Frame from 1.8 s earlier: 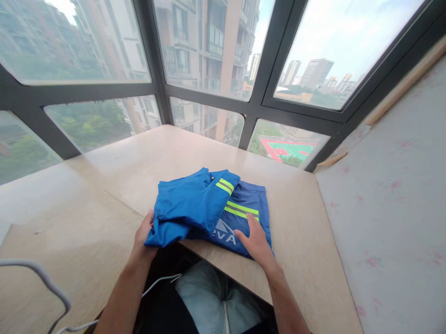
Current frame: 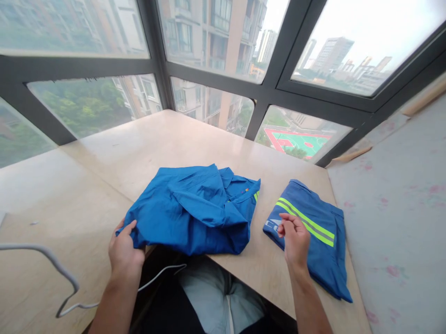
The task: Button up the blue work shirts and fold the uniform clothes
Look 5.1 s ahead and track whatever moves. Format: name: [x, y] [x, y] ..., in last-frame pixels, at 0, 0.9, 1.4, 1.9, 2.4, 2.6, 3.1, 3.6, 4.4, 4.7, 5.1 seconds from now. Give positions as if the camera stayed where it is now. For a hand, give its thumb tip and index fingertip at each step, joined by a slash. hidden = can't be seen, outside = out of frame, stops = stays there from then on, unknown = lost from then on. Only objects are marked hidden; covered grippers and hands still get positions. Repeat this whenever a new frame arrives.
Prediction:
bright blue button-front work shirt: [194, 210] [202, 212] [198, 212] [220, 154] [208, 167] [204, 174] [200, 183] [199, 200] [203, 198] stops
left hand: [140, 221]/[128, 216] [172, 213]/[152, 199] [162, 198]/[153, 192] [172, 131]/[174, 129] [174, 171]/[172, 171] [178, 202]/[180, 197] [147, 224]/[157, 208] [225, 237]/[223, 225] [222, 238]/[221, 227] [225, 242]/[219, 223] [222, 247]/[228, 239]
right hand: [282, 219]/[279, 216] [288, 229]/[277, 222] [236, 216]/[239, 194] [268, 140]/[268, 143] [274, 189]/[273, 195] [258, 203]/[255, 204] [232, 221]/[229, 220] [236, 233]/[232, 235] [228, 238]/[228, 237] [236, 241]/[231, 233] [238, 238]/[236, 228]

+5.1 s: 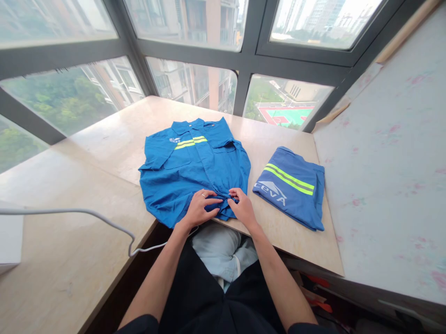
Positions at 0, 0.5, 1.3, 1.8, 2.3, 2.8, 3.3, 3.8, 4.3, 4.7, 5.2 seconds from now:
left hand: [217, 209]/[222, 202] [216, 205]/[220, 203] [218, 205]/[218, 205] [215, 203]/[216, 207] [213, 202]/[216, 207] [215, 201]/[217, 206] [221, 203]/[220, 201] [220, 196]/[224, 194] [220, 196]/[226, 189] [220, 196]/[225, 193] [223, 198]/[227, 198]
right hand: [230, 200]/[228, 193] [229, 198]/[230, 193] [221, 201]/[218, 204] [220, 199]/[220, 202] [219, 206]/[212, 203] [219, 199]/[218, 201] [221, 195]/[221, 197] [224, 190]/[225, 193] [225, 188]/[225, 192] [225, 190]/[225, 192] [233, 180]/[233, 185]

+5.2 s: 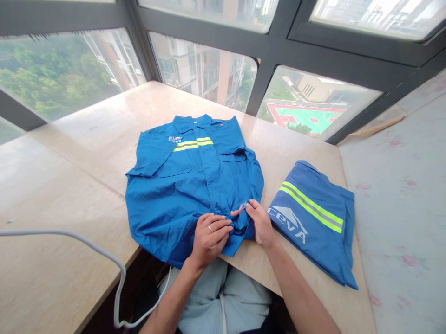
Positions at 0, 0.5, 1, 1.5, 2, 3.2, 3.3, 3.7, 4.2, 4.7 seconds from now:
left hand: [228, 228]/[233, 230] [210, 229]/[216, 238] [220, 226]/[219, 215] [217, 220]/[219, 218] [217, 218]/[218, 218] [215, 222]/[217, 221] [216, 221]/[217, 221] [217, 218]/[217, 220] [222, 221]/[218, 216] [217, 221]/[221, 216]
right hand: [243, 205]/[241, 209] [253, 205]/[250, 206] [224, 233]/[222, 226] [221, 226]/[224, 221] [222, 221]/[220, 221] [224, 222]/[222, 220] [224, 221]/[222, 220] stops

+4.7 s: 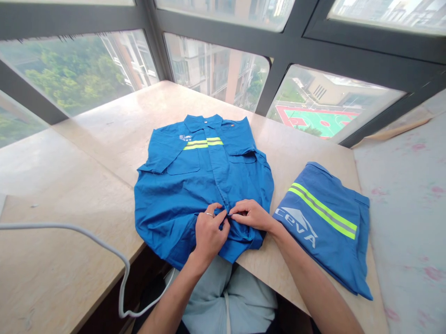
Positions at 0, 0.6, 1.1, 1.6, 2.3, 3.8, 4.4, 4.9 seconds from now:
bright blue button-front work shirt: [204, 182] [204, 181] [203, 189] [203, 197] [201, 194] stops
left hand: [224, 218]/[228, 213] [218, 217]/[224, 206] [205, 218]/[215, 211] [220, 207]/[215, 195] [214, 207]/[217, 198] [212, 201]/[220, 200] stops
right hand: [231, 216]/[228, 218] [232, 208]/[232, 210] [247, 205]/[253, 207] [246, 218]/[243, 220] [221, 207]/[215, 201] [223, 205]/[222, 205] [221, 203]/[221, 204] [220, 200]/[219, 200]

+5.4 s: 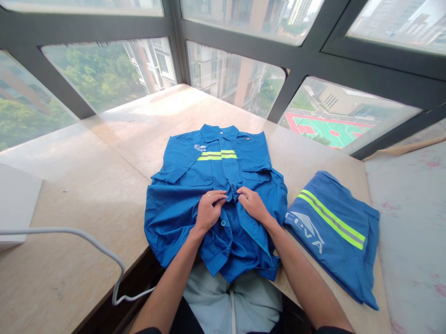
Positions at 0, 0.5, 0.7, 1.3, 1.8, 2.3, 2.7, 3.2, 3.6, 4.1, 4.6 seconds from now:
bright blue button-front work shirt: [216, 190] [217, 193] [218, 197] [219, 199] [221, 201] [222, 202] [222, 201] [222, 202] [223, 203] [224, 203] [223, 208]
left hand: [224, 199]/[228, 198] [222, 200]/[221, 209] [230, 193]/[226, 192] [228, 190]/[235, 188] [232, 189]/[238, 184] [231, 190]/[238, 183] [232, 190]/[237, 183] [233, 189]/[237, 183] [231, 189]/[237, 183] [228, 189]/[236, 186] [232, 187]/[231, 179]
right hand: [240, 196]/[236, 197] [250, 198]/[253, 201] [250, 207]/[253, 208] [225, 201]/[224, 187] [241, 192]/[236, 185] [235, 190]/[233, 188] [239, 190]/[235, 189] [241, 189]/[239, 191] [241, 187]/[239, 189] [244, 184]/[243, 185] [243, 189]/[256, 198]

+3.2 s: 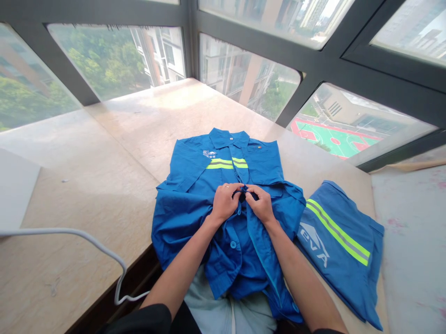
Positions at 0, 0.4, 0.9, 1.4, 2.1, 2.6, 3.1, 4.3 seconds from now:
bright blue button-front work shirt: [227, 205] [228, 206] [229, 206] [227, 211] [225, 212] [221, 212] [222, 215] [223, 216]
left hand: [238, 193]/[244, 186] [237, 192]/[244, 187] [234, 192]/[242, 190] [239, 190]/[237, 182] [238, 189]/[239, 180] [236, 189]/[234, 179] [243, 188]/[240, 181] [237, 187]/[242, 187]
right hand: [248, 193]/[245, 195] [248, 191]/[246, 193] [251, 188]/[249, 189] [251, 193]/[263, 204] [247, 194]/[240, 185] [241, 187]/[235, 185] [248, 185]/[245, 187] [246, 189]/[244, 190]

